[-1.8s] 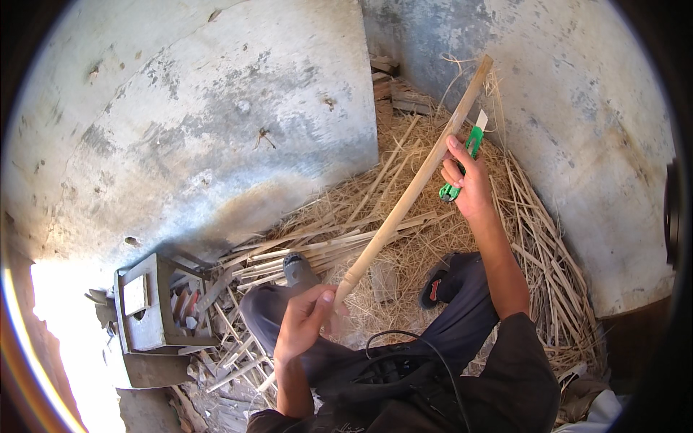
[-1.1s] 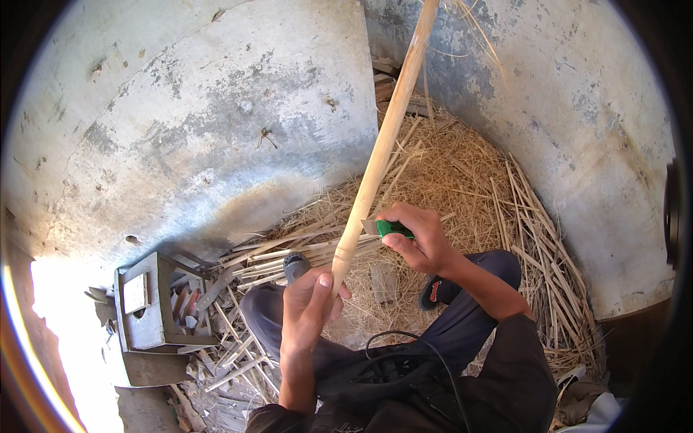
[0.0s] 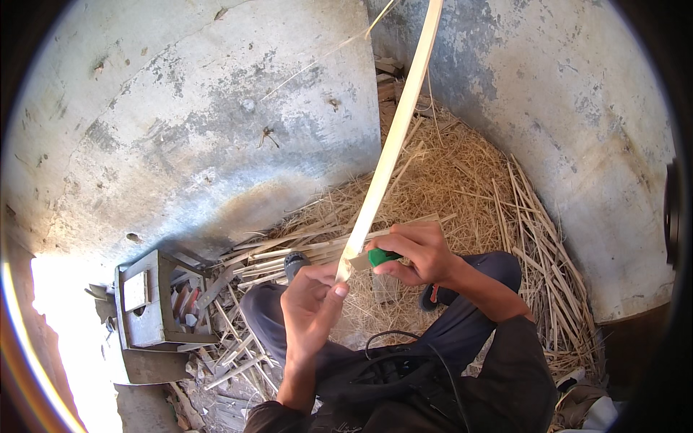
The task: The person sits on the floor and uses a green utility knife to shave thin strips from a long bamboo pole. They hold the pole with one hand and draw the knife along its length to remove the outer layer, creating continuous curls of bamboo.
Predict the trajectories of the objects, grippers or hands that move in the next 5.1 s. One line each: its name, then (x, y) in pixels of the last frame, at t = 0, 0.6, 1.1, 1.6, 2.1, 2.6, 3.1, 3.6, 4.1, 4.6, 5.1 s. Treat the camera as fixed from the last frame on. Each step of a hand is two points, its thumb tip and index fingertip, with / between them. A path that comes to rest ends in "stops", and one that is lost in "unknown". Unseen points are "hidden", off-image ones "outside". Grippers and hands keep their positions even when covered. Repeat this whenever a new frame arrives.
long split bamboo pole: (383, 171) (377, 169) (372, 170) (387, 187) (384, 202) (402, 227) (391, 231) (342, 192) (367, 172) stops
green utility knife: (378, 257) (374, 254) (379, 233) (426, 167) (430, 163) (471, 118) (462, 132) (406, 190) (371, 251) stops
left hand: (342, 283)/(338, 269) (339, 288)/(339, 276) (335, 289)/(337, 279) (339, 303)/(340, 294) (338, 319)/(334, 309) (340, 344)/(337, 335) (336, 335)/(332, 325) (319, 298)/(313, 288) (333, 287)/(324, 273) (336, 289)/(327, 273) (335, 291)/(328, 280)
right hand: (371, 272)/(374, 247) (369, 267)/(375, 243) (369, 254)/(375, 234) (404, 190)/(409, 180) (421, 166)/(423, 157) (458, 111)/(457, 110) (460, 113)/(440, 125) (400, 197)/(399, 195) (363, 269)/(365, 244) stops

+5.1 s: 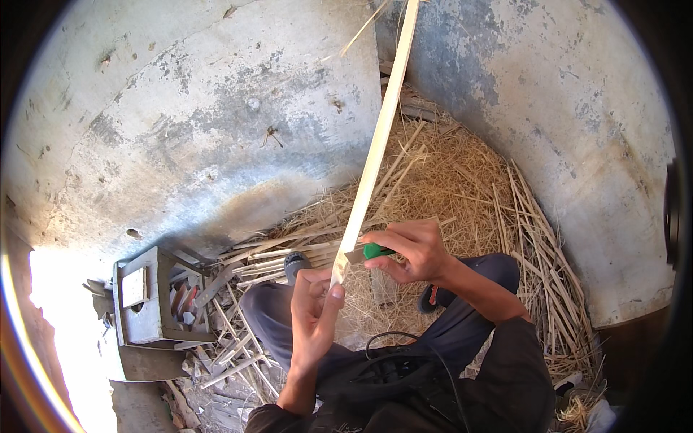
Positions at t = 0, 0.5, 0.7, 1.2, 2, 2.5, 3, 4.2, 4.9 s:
long split bamboo pole: (370, 173) (381, 175) (383, 178) (384, 195) (391, 227) (398, 243) (400, 236) (379, 174) (375, 176)
green utility knife: (374, 250) (394, 221) (400, 214) (416, 188) (447, 144) (466, 123) (465, 140) (380, 254) (382, 244)
left hand: (339, 288)/(332, 277) (341, 295)/(335, 283) (342, 297)/(336, 285) (340, 317)/(335, 305) (342, 336)/(336, 330) (343, 349)/(338, 342) (344, 340)/(344, 330) (346, 288)/(345, 270) (343, 291)/(343, 269)
right hand: (365, 265)/(367, 240) (382, 232)/(388, 211) (387, 226)/(393, 206) (405, 196)/(409, 180) (438, 146)/(434, 141) (456, 117)/(454, 117) (469, 117)/(456, 128) (372, 268)/(375, 243) (374, 258)/(377, 234)

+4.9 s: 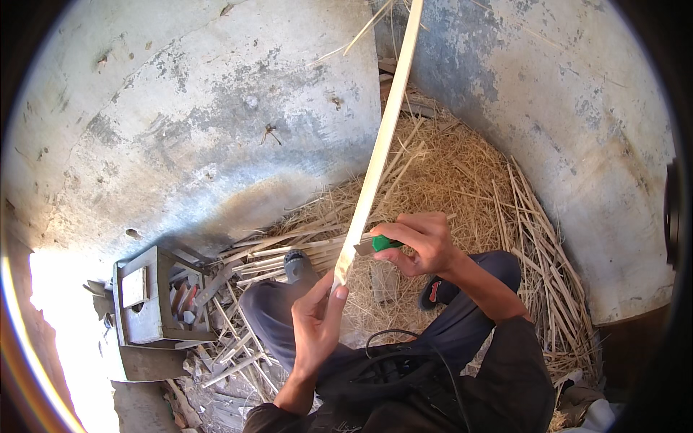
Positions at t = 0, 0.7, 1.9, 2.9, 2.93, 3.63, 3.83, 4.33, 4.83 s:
long split bamboo pole: (375, 173) (386, 193) (393, 190) (392, 238) (392, 238) (381, 220) (388, 223) (395, 200) (369, 162)
green utility knife: (382, 242) (421, 178) (429, 183) (457, 140) (457, 140) (428, 175) (440, 169) (451, 164) (373, 236)
left hand: (343, 289)/(342, 268) (344, 310)/(346, 299) (375, 276)/(368, 250) (356, 327)/(357, 309) (355, 328)/(357, 310) (350, 299)/(342, 278) (354, 301)/(344, 271) (340, 288)/(344, 285) (340, 263)/(341, 259)
right hand: (374, 256)/(377, 232) (407, 192)/(410, 178) (418, 186)/(421, 174) (446, 136)/(445, 135) (446, 136)/(445, 134) (414, 167)/(400, 166) (418, 165)/(407, 162) (448, 146)/(433, 139) (368, 247)/(372, 227)

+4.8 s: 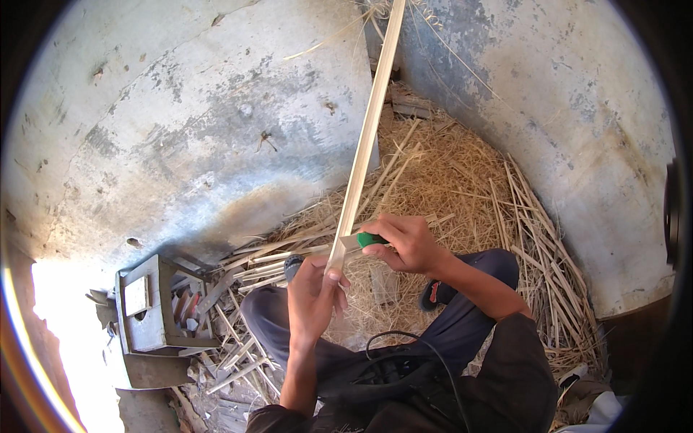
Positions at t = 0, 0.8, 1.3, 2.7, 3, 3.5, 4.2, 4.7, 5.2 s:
long split bamboo pole: (361, 166) (348, 161) (348, 161) (355, 176) (350, 177) (355, 180) (360, 199) (363, 191) (354, 183)
green utility knife: (367, 239) (357, 251) (359, 249) (376, 215) (373, 220) (377, 223) (394, 192) (392, 200) (368, 233)
left hand: (335, 266)/(337, 263) (330, 260)/(324, 265) (330, 264)/(324, 269) (332, 282)/(330, 287) (341, 274)/(344, 269) (347, 261)/(352, 271) (344, 284)/(352, 284) (345, 262)/(355, 269) (342, 259)/(351, 270)
right hand: (362, 250)/(365, 230) (354, 264)/(358, 240) (355, 261)/(361, 239) (370, 225)/(377, 208) (368, 230)/(374, 211) (370, 232)/(376, 214) (386, 200)/(391, 186) (385, 215)/(381, 208) (361, 247)/(364, 224)

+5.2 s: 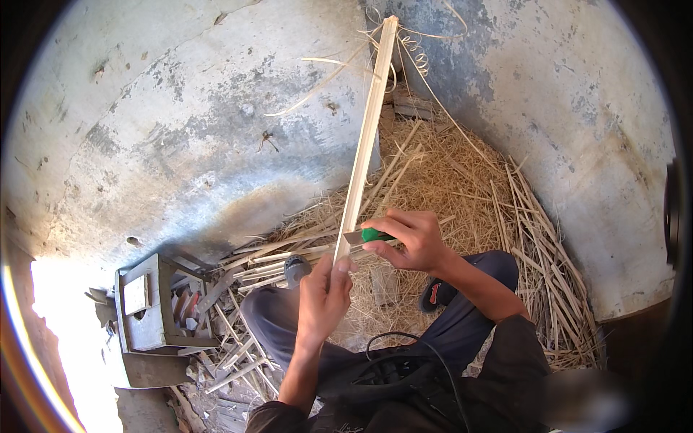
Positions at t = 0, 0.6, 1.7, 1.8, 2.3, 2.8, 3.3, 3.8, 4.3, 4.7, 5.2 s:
long split bamboo pole: (357, 184) (354, 192) (368, 239) (371, 243) (346, 228) (383, 225) (376, 199) (354, 163) stops
green utility knife: (370, 235) (372, 229) (423, 158) (432, 147) (417, 177) (425, 179) (430, 169) (360, 246) (358, 246) (358, 242) (359, 239)
left hand: (344, 261)/(353, 271) (341, 271)/(346, 281) (345, 313)/(345, 329) (346, 318)/(345, 331) (337, 298)/(345, 310) (350, 307)/(345, 292) (323, 294)/(332, 298) (319, 264)/(332, 281) (324, 266)/(334, 285) (324, 266)/(333, 289) (325, 272)/(336, 277)
right hand: (363, 248)/(367, 225) (367, 241)/(372, 221) (412, 156)/(418, 152) (418, 148)/(422, 146) (401, 173)/(393, 180) (399, 179)/(389, 182) (428, 158)/(415, 151) (356, 258)/(362, 241) (355, 258)/(361, 240) (355, 253)/(360, 237) (357, 251)/(362, 234)

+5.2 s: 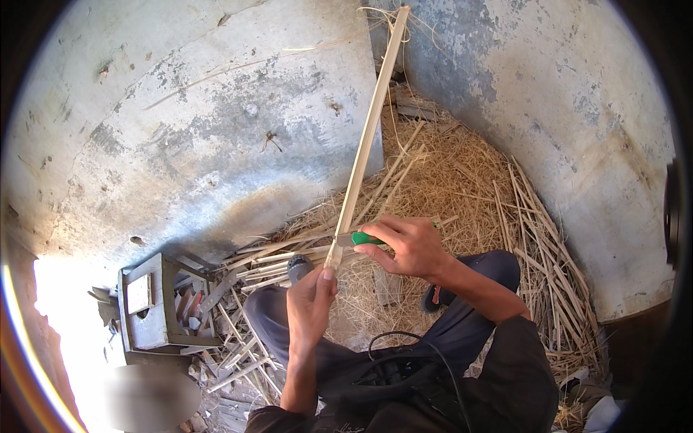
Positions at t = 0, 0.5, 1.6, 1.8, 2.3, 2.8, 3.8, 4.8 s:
long split bamboo pole: (360, 166) (360, 169) (363, 204) (363, 206) (374, 231) (379, 249) (341, 204) (376, 166)
green utility knife: (362, 238) (364, 236) (388, 194) (388, 192) (415, 159) (441, 141) (437, 155) (370, 249)
left hand: (328, 271)/(339, 276) (328, 274)/(338, 281) (330, 297)/(338, 313) (330, 299)/(338, 314) (335, 322)/(339, 324) (331, 338)/(333, 347) (324, 297)/(319, 285) (349, 276)/(338, 262)
right hand: (359, 249)/(364, 233) (361, 246)/(367, 230) (381, 204)/(388, 190) (383, 199)/(390, 187) (407, 164)/(412, 159) (428, 142)/(431, 140) (425, 155)/(445, 138) (363, 264)/(367, 242)

